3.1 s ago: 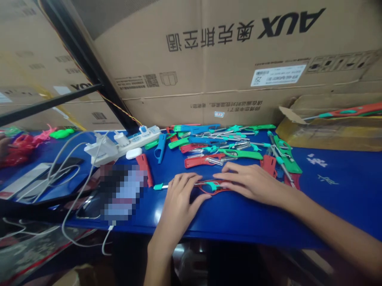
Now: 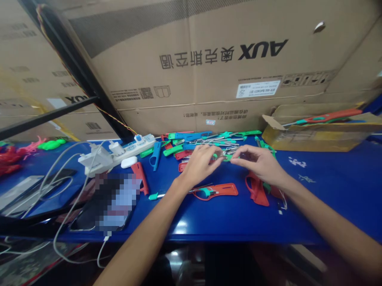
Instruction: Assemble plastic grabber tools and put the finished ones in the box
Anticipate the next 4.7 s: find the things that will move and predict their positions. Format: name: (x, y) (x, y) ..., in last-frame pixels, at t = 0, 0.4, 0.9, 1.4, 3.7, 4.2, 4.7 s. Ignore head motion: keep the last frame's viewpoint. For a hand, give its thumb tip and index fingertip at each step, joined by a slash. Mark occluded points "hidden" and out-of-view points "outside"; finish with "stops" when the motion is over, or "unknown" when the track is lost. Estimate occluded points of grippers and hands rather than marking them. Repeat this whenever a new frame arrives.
small clear plastic cartridge: (220, 156) (223, 158) (225, 158) (227, 159) (222, 167) (227, 183) (220, 184)
left hand: (223, 158)/(221, 156) (228, 163)/(225, 158) stops
right hand: (232, 160)/(234, 159) (236, 152)/(237, 153) (233, 155)/(233, 159) (234, 157)/(235, 162) (228, 170)/(221, 161) (230, 187)/(224, 185) (225, 184)/(223, 185)

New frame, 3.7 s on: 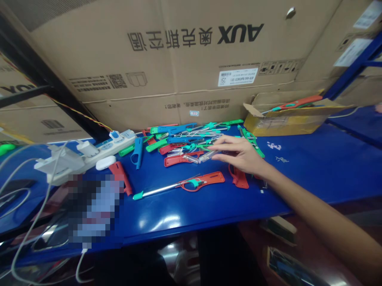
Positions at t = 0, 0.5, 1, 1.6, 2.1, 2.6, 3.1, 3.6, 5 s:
red tool body with metal tube and green trigger: (190, 184) (190, 184) (190, 184) (191, 185) (192, 189) (190, 190) (186, 190) (187, 190) (189, 189)
small clear plastic cartridge: (207, 156) (214, 172) (207, 174) (206, 176) (207, 183) (203, 180) (202, 179) (202, 179) (203, 182)
right hand: (214, 159)/(206, 151) (216, 175)/(210, 174) (212, 173)/(210, 174) (211, 175)/(207, 176) (211, 185)/(209, 184) (207, 183)/(198, 178) (205, 184)/(196, 182) (206, 184)/(196, 181) (210, 188)/(199, 184)

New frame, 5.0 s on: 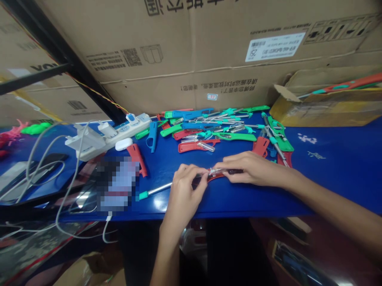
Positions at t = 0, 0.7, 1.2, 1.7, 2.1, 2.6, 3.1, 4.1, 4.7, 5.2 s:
red tool body with metal tube and green trigger: (204, 177) (203, 177) (204, 176) (205, 176) (200, 177) (202, 178) (202, 178) (201, 178) (201, 177) (205, 169)
small clear plastic cartridge: (218, 171) (217, 172) (217, 172) (218, 171) (221, 166) (221, 171) (222, 170) hidden hidden (228, 161)
left hand: (206, 175)/(211, 177) (208, 175)/(212, 176) (208, 174)/(212, 177) (207, 176)/(213, 176) (197, 184)/(197, 171) (197, 183)/(201, 176) (196, 183)/(201, 177) (191, 181)/(192, 176) (190, 181)/(191, 181) (194, 171)/(195, 171)
right hand: (225, 178)/(213, 173) (225, 177)/(214, 174) (226, 177)/(213, 173) (223, 175)/(213, 172) (223, 169)/(218, 166) (225, 172)/(219, 170) (226, 173)/(218, 171) (223, 179)/(209, 174) (223, 178)/(209, 172) (257, 157)/(254, 155)

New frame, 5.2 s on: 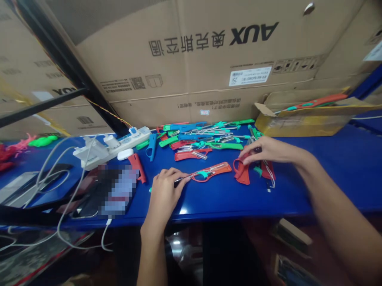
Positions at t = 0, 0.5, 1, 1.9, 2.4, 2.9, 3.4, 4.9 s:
red plastic handle cover: (242, 175) (232, 172) (229, 152) (174, 151) (178, 154) (187, 156) (201, 164) (209, 173)
left hand: (189, 178)/(190, 177) (188, 178)/(190, 177) (191, 182)/(189, 170) (178, 169)/(168, 157) (181, 170)/(171, 157) (188, 173)/(180, 159) (196, 178)/(192, 163) (192, 181)/(191, 178)
right hand: (243, 163)/(242, 162) (236, 178)/(238, 178) (240, 141)/(242, 144) (201, 181)/(197, 172) (201, 184)/(199, 173) (199, 189)/(199, 176) (219, 161)/(214, 150) (223, 173)/(221, 167)

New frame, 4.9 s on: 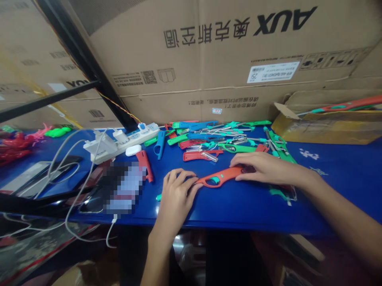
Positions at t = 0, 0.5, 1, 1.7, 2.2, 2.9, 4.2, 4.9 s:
red tool body with metal tube and green trigger: (208, 181) (207, 181) (207, 180) (203, 174) (204, 172) (215, 165) (212, 170) (216, 178)
red plastic handle cover: (220, 176) (220, 177) (219, 177) (215, 170) (217, 171) (228, 166) (230, 169) (232, 179)
left hand: (201, 183)/(200, 181) (199, 182)/(199, 180) (198, 180)/(199, 179) (196, 180)/(197, 172) (199, 175)/(202, 170) (211, 167)/(222, 162) (210, 175)/(205, 162) (215, 178)/(218, 173)
right hand: (236, 179)/(233, 171) (235, 182)/(234, 174) (233, 180)/(232, 174) (230, 168)/(230, 167) (229, 174)/(228, 167) (228, 169)/(227, 164) (230, 179)/(221, 173) (225, 185)/(221, 182)

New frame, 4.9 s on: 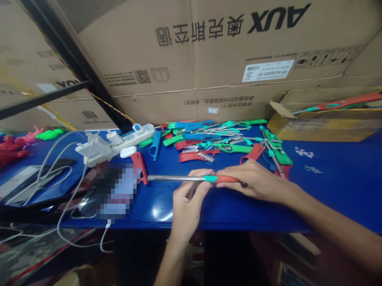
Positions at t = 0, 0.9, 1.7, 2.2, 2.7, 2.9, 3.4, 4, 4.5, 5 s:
red tool body with metal tube and green trigger: (211, 180) (199, 176) (202, 184) (212, 187) (205, 185) (202, 184) (200, 184) (205, 183) (206, 193) (208, 193)
red plastic handle cover: (227, 180) (214, 175) (221, 200) (228, 205) (221, 201) (218, 199) (218, 197) (222, 194) (228, 201) (230, 202)
left hand: (210, 179)/(214, 175) (195, 174)/(203, 173) (202, 175)/(206, 187) (213, 178)/(211, 192) unknown
right hand: (221, 187)/(217, 183) (220, 184)/(211, 171) (318, 187)/(320, 183) (320, 173)/(320, 171) (336, 187)/(335, 187) (274, 217)/(268, 216) (243, 211)/(236, 213) (243, 209)/(237, 208) (252, 204)/(245, 201) (255, 207)/(244, 203)

